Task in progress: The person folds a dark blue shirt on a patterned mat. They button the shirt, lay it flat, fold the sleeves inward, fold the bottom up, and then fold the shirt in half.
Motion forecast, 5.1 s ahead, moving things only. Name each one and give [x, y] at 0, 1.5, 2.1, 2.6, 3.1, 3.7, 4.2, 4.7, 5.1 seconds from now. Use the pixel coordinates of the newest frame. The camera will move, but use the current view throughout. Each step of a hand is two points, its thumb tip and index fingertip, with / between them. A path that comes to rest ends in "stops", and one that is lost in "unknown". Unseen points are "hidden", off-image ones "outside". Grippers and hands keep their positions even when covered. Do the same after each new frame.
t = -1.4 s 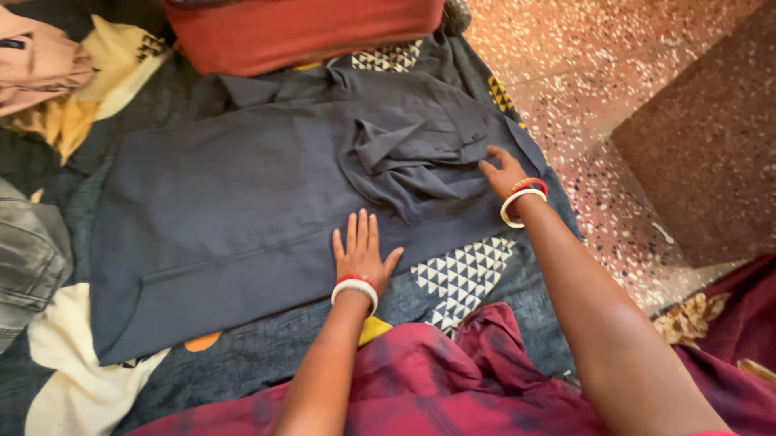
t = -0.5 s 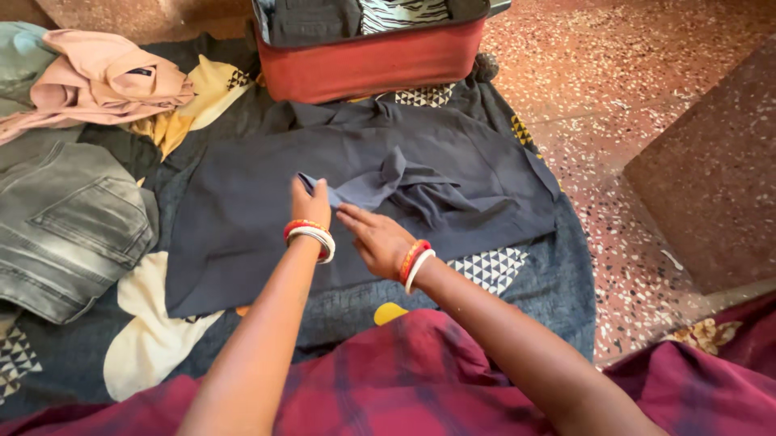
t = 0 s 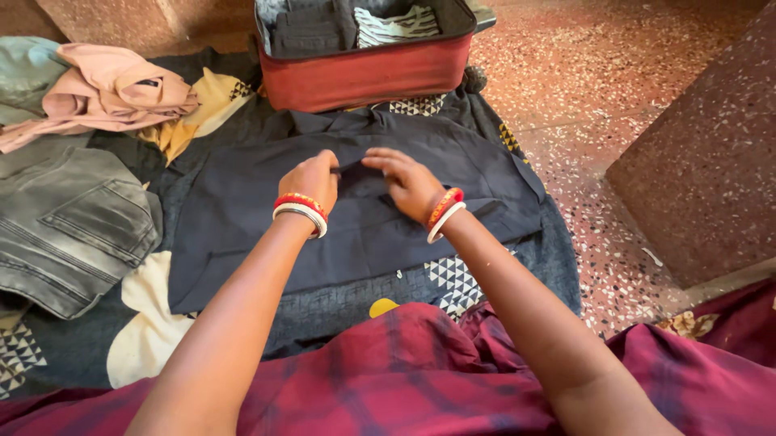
dark blue shirt: [358, 208] [355, 208] [371, 193] [368, 192] [371, 189] [372, 187] [363, 190] [371, 187] [370, 190]
left hand: [336, 174]/[333, 167] [249, 178]/[246, 161] [225, 250]/[217, 242] [217, 253]/[213, 252] [216, 262]/[205, 249] [319, 235]/[300, 216] [311, 238]/[293, 220] [279, 237]/[259, 223] [283, 240]/[263, 224]
right hand: [396, 181]/[368, 163] [433, 157]/[435, 147] [394, 247]/[395, 246] [389, 253]/[385, 250] [367, 243]/[363, 220] [378, 240]/[377, 214] [343, 238]/[341, 212] [352, 246]/[349, 220] [298, 252]/[293, 226]

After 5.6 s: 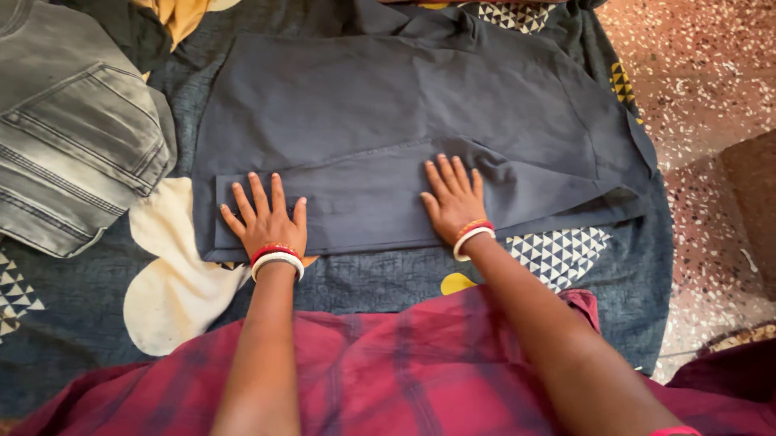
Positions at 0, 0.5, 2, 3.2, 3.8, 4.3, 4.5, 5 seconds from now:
dark blue shirt: [418, 139] [412, 145] [411, 162] [410, 151] [404, 146] [404, 146] [404, 135] [412, 141]
left hand: [302, 201]/[272, 175] [403, 197]/[384, 161] [471, 141]/[453, 146] [495, 188]/[491, 147] [463, 141]/[457, 107] [379, 43]/[367, 9] [378, 48]/[370, 16] [377, 83]/[381, 75]
right hand: [424, 195]/[430, 161] [429, 196]/[435, 163] [564, 216]/[551, 204] [554, 183]/[567, 152] [520, 137]/[524, 108] [528, 48]/[548, 22] [527, 38]/[537, 28] [572, 69]/[567, 65]

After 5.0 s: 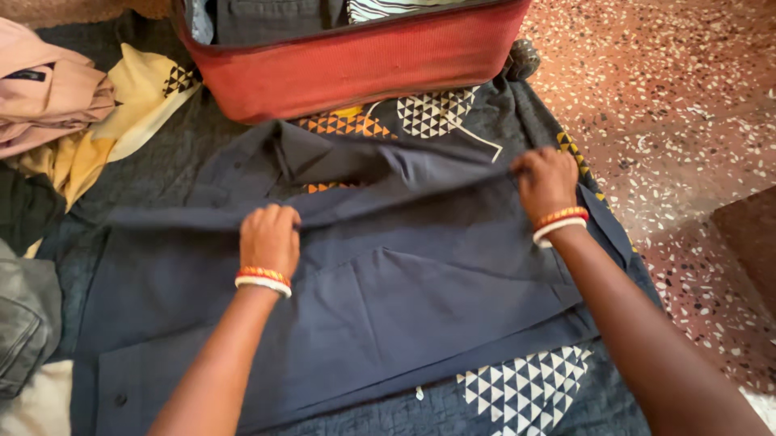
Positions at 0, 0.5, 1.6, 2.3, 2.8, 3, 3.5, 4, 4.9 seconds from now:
dark blue shirt: [358, 269] [360, 278] [361, 295] [354, 303] [358, 297] [360, 296] [361, 297] [368, 285] [372, 287]
left hand: [294, 230]/[295, 223] [300, 249]/[302, 239] [328, 279]/[314, 249] [333, 280]/[317, 244] [330, 279]/[319, 244] [326, 279]/[320, 245] [325, 278]/[322, 246] [301, 268]/[304, 240] [157, 280]/[166, 272]
right hand: [523, 174]/[516, 169] [465, 174]/[473, 158] [413, 226]/[407, 203] [550, 172]/[533, 164] [449, 246]/[431, 231] [490, 241]/[484, 241] [394, 280]/[394, 244] [367, 266]/[360, 255] [350, 273]/[355, 270]

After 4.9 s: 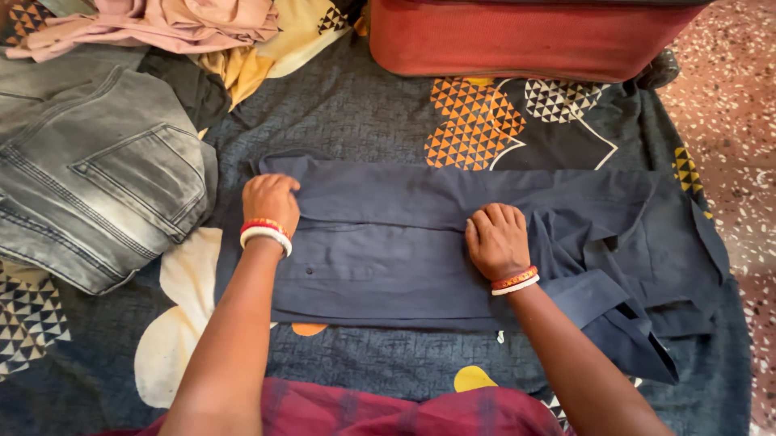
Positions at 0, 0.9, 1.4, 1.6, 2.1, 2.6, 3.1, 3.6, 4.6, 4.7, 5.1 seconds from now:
dark blue shirt: [461, 248] [471, 251] [471, 262] [465, 257] [461, 247] stops
left hand: [288, 193]/[296, 188] [282, 189]/[290, 180] [250, 194]/[249, 172] [240, 178]/[235, 161] [248, 149]/[248, 147] [268, 163]/[260, 164] [248, 160]/[239, 175] [273, 180]/[269, 166] [258, 174]/[253, 166] [251, 168]/[247, 162] [346, 180]/[337, 167]
right hand: [468, 222]/[473, 221] [505, 190]/[496, 182] [517, 199]/[511, 188] [514, 194]/[509, 177] [433, 193]/[441, 165] [398, 227]/[403, 195] [402, 229]/[405, 199] stops

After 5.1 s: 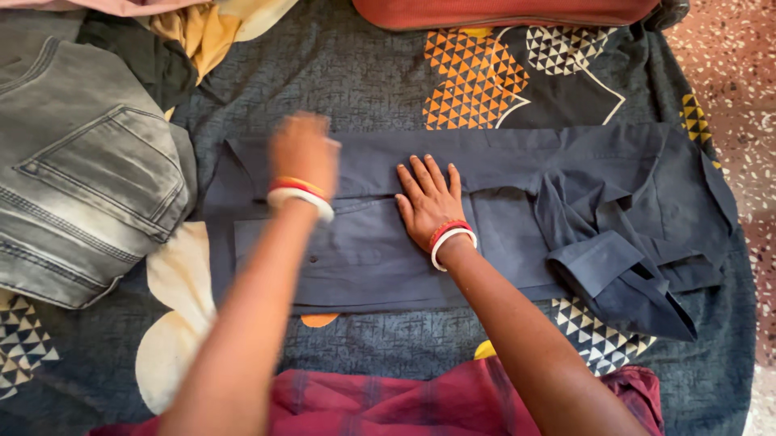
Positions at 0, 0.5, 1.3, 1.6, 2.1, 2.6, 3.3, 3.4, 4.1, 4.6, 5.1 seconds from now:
left hand: [331, 147]/[320, 132] [323, 180]/[303, 147] [390, 181]/[380, 148] [390, 180]/[377, 149] [423, 164]/[407, 132] [286, 152]/[257, 125] [429, 163]/[421, 130] [427, 163]/[419, 130] [462, 163]/[448, 129] [524, 180]/[510, 139] [528, 177]/[515, 136]
right hand: [400, 198]/[403, 166] [401, 195]/[403, 163] [398, 186]/[400, 153] [421, 168]/[429, 134] [437, 169]/[443, 136] [434, 170]/[441, 137] [435, 166]/[443, 133] [436, 170]/[444, 134] [558, 155]/[581, 125] [589, 150]/[607, 122] [629, 119]/[639, 104]

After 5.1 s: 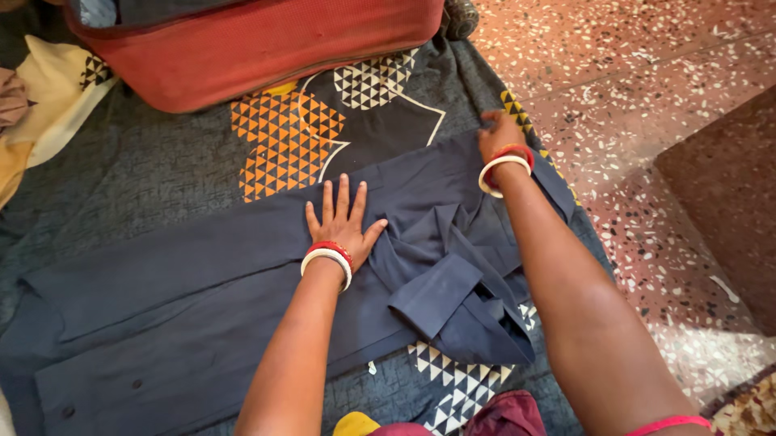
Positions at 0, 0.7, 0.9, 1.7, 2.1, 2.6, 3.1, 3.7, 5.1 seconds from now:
dark blue shirt: [333, 272] [333, 277] [333, 277] [317, 284] [317, 281] [305, 292] [305, 344] outside [230, 376]
left hand: [384, 221]/[362, 182] [384, 224]/[361, 185] [383, 225]/[360, 186] [375, 248]/[360, 218] [388, 276]/[371, 241] [378, 332]/[364, 287] [420, 270]/[408, 233] unknown
right hand: [480, 132]/[486, 115] [382, 184]/[385, 149] [410, 177]/[428, 143] [460, 224]/[465, 200] [469, 260]/[466, 248] [442, 327]/[430, 290] [425, 252]/[415, 232] outside [478, 304]/[479, 273]

